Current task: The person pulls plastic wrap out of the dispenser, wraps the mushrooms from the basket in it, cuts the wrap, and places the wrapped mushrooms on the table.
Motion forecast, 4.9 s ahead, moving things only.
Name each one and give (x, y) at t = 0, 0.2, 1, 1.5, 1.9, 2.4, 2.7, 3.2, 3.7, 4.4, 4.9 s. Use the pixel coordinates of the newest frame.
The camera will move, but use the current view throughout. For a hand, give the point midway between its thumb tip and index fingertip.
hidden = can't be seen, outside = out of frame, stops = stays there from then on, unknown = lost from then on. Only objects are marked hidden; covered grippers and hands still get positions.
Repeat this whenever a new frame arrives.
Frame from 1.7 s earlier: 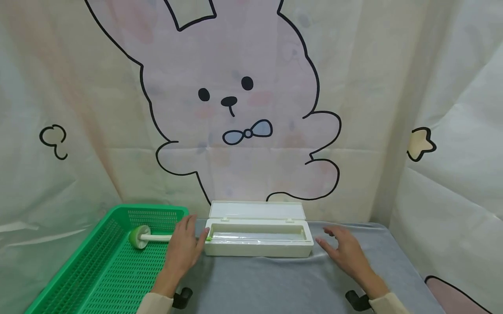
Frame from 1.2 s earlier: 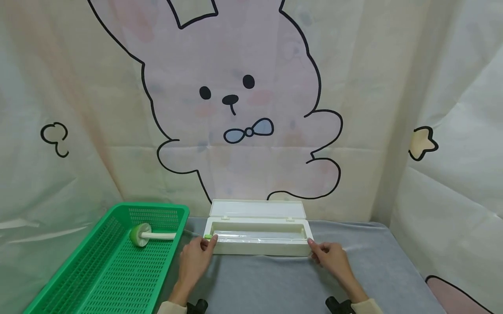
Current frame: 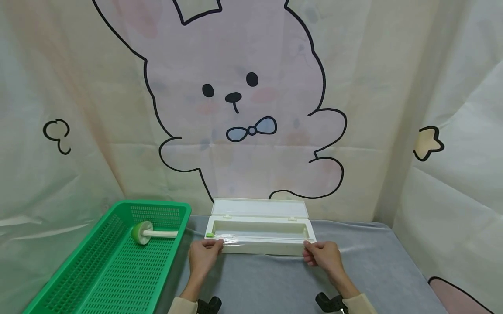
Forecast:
clear plastic wrap: (262, 241) (262, 240) (261, 231) (262, 224) (262, 220) (262, 218) (262, 216) stops
left hand: (224, 244) (223, 242) (221, 225) (219, 213) (218, 207) (217, 204) (218, 202) (217, 199) (217, 197) (217, 194) (216, 193)
right hand: (309, 249) (309, 245) (310, 230) (313, 219) (315, 214) (315, 210) (315, 207) (316, 204) (316, 202) stops

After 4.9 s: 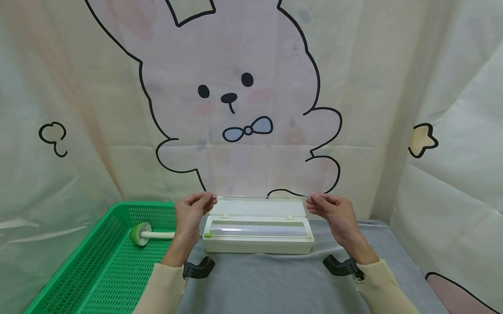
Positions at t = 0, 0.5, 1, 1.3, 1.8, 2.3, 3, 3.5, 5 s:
clear plastic wrap: (260, 212) (260, 212) (260, 213) (260, 213) (261, 216) (262, 230) (259, 260) (257, 278) (260, 276)
left hand: (213, 193) (212, 192) (211, 194) (211, 192) (210, 196) (209, 221) (211, 269) (207, 287) (222, 280)
right hand: (314, 197) (315, 196) (316, 198) (318, 196) (317, 201) (322, 226) (311, 277) (311, 312) (305, 279)

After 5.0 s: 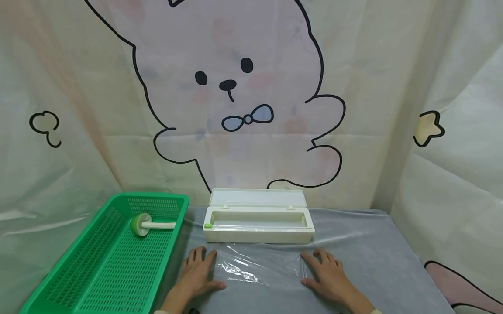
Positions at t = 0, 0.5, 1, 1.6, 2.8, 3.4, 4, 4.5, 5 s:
green-capped mushroom with white stem: (150, 225) (150, 225) (150, 225) (150, 225) (150, 225) (146, 207) (187, 194) (231, 220) (253, 249)
left hand: (223, 270) (219, 266) (219, 255) (171, 203) (136, 219) (128, 206) (170, 193) (217, 216) (242, 245)

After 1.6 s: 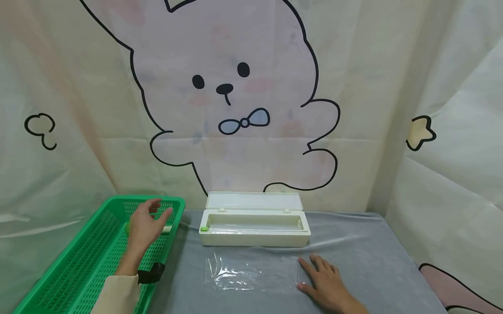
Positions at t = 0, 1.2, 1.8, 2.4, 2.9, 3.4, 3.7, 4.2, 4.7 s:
green-capped mushroom with white stem: (147, 229) (146, 228) (141, 210) (183, 197) (227, 222) (249, 252) (252, 261) stops
left hand: (167, 206) (131, 222) (123, 209) (167, 195) (213, 219) (238, 248) (244, 258) (240, 260) (224, 284)

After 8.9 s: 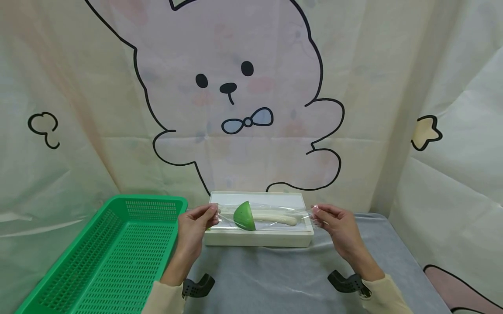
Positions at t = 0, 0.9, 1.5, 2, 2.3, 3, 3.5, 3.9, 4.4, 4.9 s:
green-capped mushroom with white stem: (260, 216) (262, 247) (258, 277) (258, 275) (258, 272) (261, 264) (263, 256) (262, 257) (261, 256) (263, 251)
clear plastic wrap: (264, 217) (266, 244) (263, 269) (263, 268) (263, 267) (263, 259) (263, 254) (263, 254) (262, 252) (263, 248)
left hand: (218, 206) (219, 235) (223, 267) (221, 264) (232, 267) (243, 272) (243, 263) (244, 260) (241, 250) (240, 245)
right hand: (316, 209) (316, 239) (306, 274) (302, 273) (299, 272) (290, 265) (287, 259) (286, 259) (287, 261) (292, 254)

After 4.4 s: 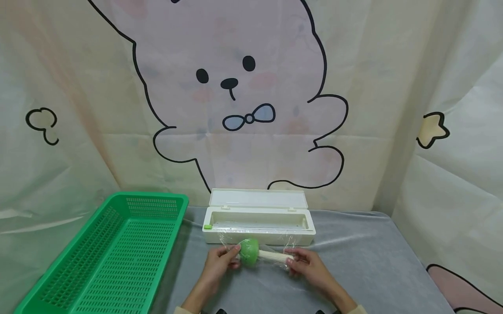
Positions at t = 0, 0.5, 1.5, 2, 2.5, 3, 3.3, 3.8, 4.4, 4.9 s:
green-capped mushroom with white stem: (263, 255) (264, 249) (264, 250) (265, 230) (267, 214) (266, 213) (266, 215) (266, 251) (263, 263) (263, 256)
clear plastic wrap: (263, 250) (264, 246) (265, 248) (265, 231) (267, 217) (266, 216) (266, 217) (265, 247) (263, 257) (262, 252)
left hand: (242, 248) (241, 243) (239, 244) (240, 226) (241, 211) (240, 210) (241, 213) (242, 245) (239, 261) (232, 259)
right hand: (289, 259) (294, 253) (296, 254) (296, 233) (300, 217) (302, 214) (303, 217) (303, 253) (300, 266) (296, 263)

